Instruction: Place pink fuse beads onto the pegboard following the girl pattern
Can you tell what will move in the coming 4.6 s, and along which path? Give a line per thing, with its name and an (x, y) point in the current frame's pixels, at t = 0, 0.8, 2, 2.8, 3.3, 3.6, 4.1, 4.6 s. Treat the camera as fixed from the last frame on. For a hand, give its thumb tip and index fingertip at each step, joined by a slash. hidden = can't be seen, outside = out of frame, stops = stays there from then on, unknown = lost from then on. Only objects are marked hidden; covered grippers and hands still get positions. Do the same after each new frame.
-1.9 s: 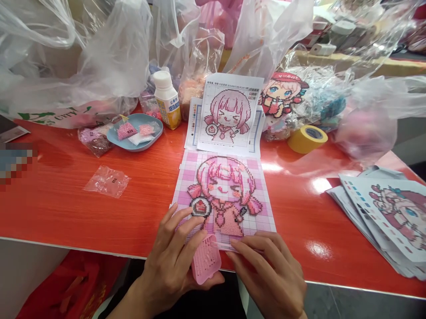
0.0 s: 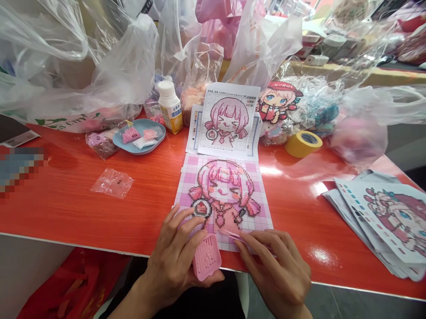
pink tweezers: (232, 236) (234, 245) (230, 247) (233, 236) (232, 236) (232, 236) (232, 237) (230, 249)
right hand: (243, 240)/(241, 235) (244, 246)/(244, 245) (241, 247)/(239, 248) (246, 241)/(243, 238) (245, 241)/(243, 239) (243, 240)/(241, 238) (244, 240)/(242, 237) (240, 250)/(235, 247)

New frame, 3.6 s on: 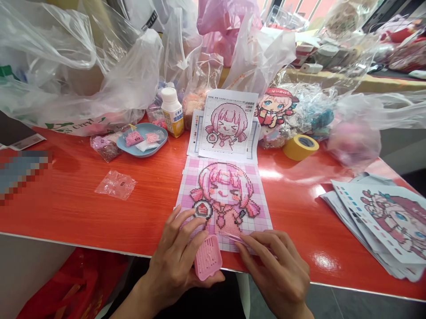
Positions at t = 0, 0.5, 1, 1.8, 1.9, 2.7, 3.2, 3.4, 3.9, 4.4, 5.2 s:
pink tweezers: (233, 237) (233, 237) (231, 249) (238, 238) (236, 233) (232, 237) (232, 237) (235, 245) (229, 250) (234, 242) (233, 255)
right hand: (244, 240)/(241, 238) (244, 240)/(243, 237) (240, 249)/(236, 246) (249, 242)/(246, 240) (249, 240)/(246, 236) (244, 241)/(241, 237) (244, 240)/(241, 236) (245, 244)/(243, 243) (240, 249)/(233, 245) (247, 244)/(243, 243) (244, 253)/(241, 250)

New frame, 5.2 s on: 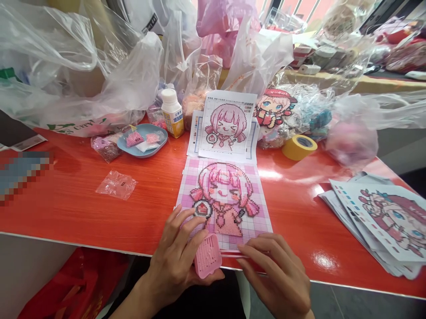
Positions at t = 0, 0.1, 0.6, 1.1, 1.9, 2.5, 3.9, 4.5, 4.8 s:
pink tweezers: (232, 253) (230, 255) (228, 252) (227, 249) (232, 235) (232, 237) (231, 236) (227, 247) (227, 248)
right hand: (243, 251)/(239, 248) (241, 253)/(238, 250) (238, 252)/(234, 249) (239, 249)/(233, 245) (245, 240)/(241, 236) (243, 240)/(241, 237) (243, 240)/(241, 235) (241, 250)/(232, 244) (241, 250)/(231, 244)

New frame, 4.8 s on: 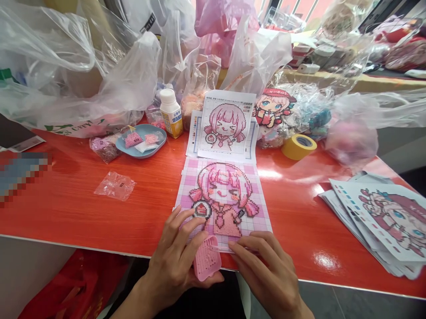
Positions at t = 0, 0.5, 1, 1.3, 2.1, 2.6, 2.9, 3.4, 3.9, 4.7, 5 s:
small pink ridged bead tray: (207, 258) (207, 258) (207, 258) (207, 258) (207, 258) (207, 259) (207, 259) (207, 258) (200, 265) outside (169, 281)
pink tweezers: (226, 249) (227, 248) (233, 236) (232, 236) (231, 235) (231, 236) (231, 237) (233, 236) (253, 265) (232, 318) (253, 290)
left hand: (225, 278)/(209, 235) (224, 277)/(209, 236) (224, 279)/(208, 236) (224, 278)/(208, 236) (223, 278)/(208, 236) (224, 277)/(209, 236) (224, 279)/(209, 236) (224, 279)/(208, 236) (217, 292)/(203, 243) outside/(191, 288) outside/(177, 249)
right hand: (241, 251)/(231, 245) (242, 250)/(231, 244) (247, 241)/(242, 235) (245, 241)/(240, 236) (244, 241)/(239, 235) (243, 241)/(240, 236) (243, 240)/(239, 235) (247, 243)/(242, 236) (242, 269)/(240, 253) outside (234, 307)/(220, 285)

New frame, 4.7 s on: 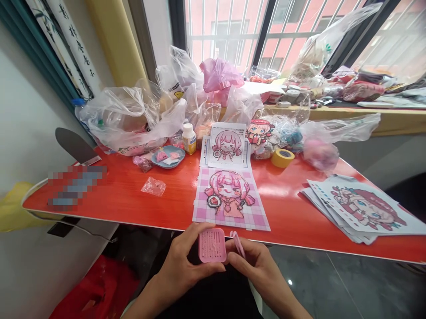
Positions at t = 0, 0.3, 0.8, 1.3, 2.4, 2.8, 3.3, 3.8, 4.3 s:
small pink ridged bead tray: (212, 245) (201, 227) (200, 223) (202, 216) (210, 216) (213, 219) (219, 226) (221, 227) (215, 222)
pink tweezers: (238, 245) (251, 236) (253, 233) (259, 228) (261, 226) (242, 231) (234, 229) (235, 227) (239, 222)
left hand: (224, 267)/(214, 226) (212, 243)/(203, 213) (213, 236)/(205, 212) (210, 228)/(202, 206) (216, 222)/(206, 203) (224, 232)/(213, 208) (231, 242)/(220, 214) (233, 243)/(224, 215) (224, 234)/(215, 211)
right hand: (227, 253)/(219, 255) (238, 239)/(231, 241) (241, 234)/(234, 239) (247, 230)/(243, 237) (249, 227)/(244, 233) (250, 236)/(241, 226) (245, 234)/(238, 224) (247, 231)/(239, 222) (252, 229)/(245, 219)

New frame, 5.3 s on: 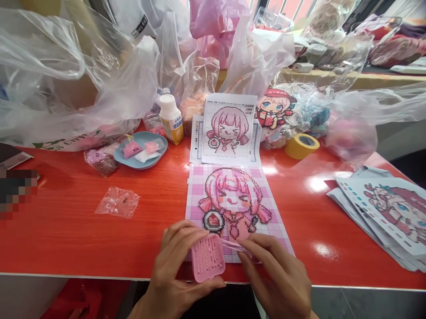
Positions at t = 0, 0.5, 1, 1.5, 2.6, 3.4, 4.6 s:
small pink ridged bead tray: (208, 257) (208, 258) (212, 252) (211, 251) (211, 249) (213, 247) (219, 252)
pink tweezers: (233, 245) (229, 244) (253, 232) (241, 223) (240, 223) (239, 223) (238, 241)
left hand: (221, 278)/(208, 235) (221, 282)/(209, 237) (220, 269)/(206, 229) (217, 261)/(205, 226) (218, 261)/(207, 229) (219, 258)/(207, 224) (225, 268)/(210, 229)
right hand: (247, 249)/(240, 242) (244, 248)/(235, 242) (264, 237)/(258, 230) (254, 227)/(248, 222) (251, 227)/(247, 222) (251, 228)/(246, 219) (251, 244)/(243, 235)

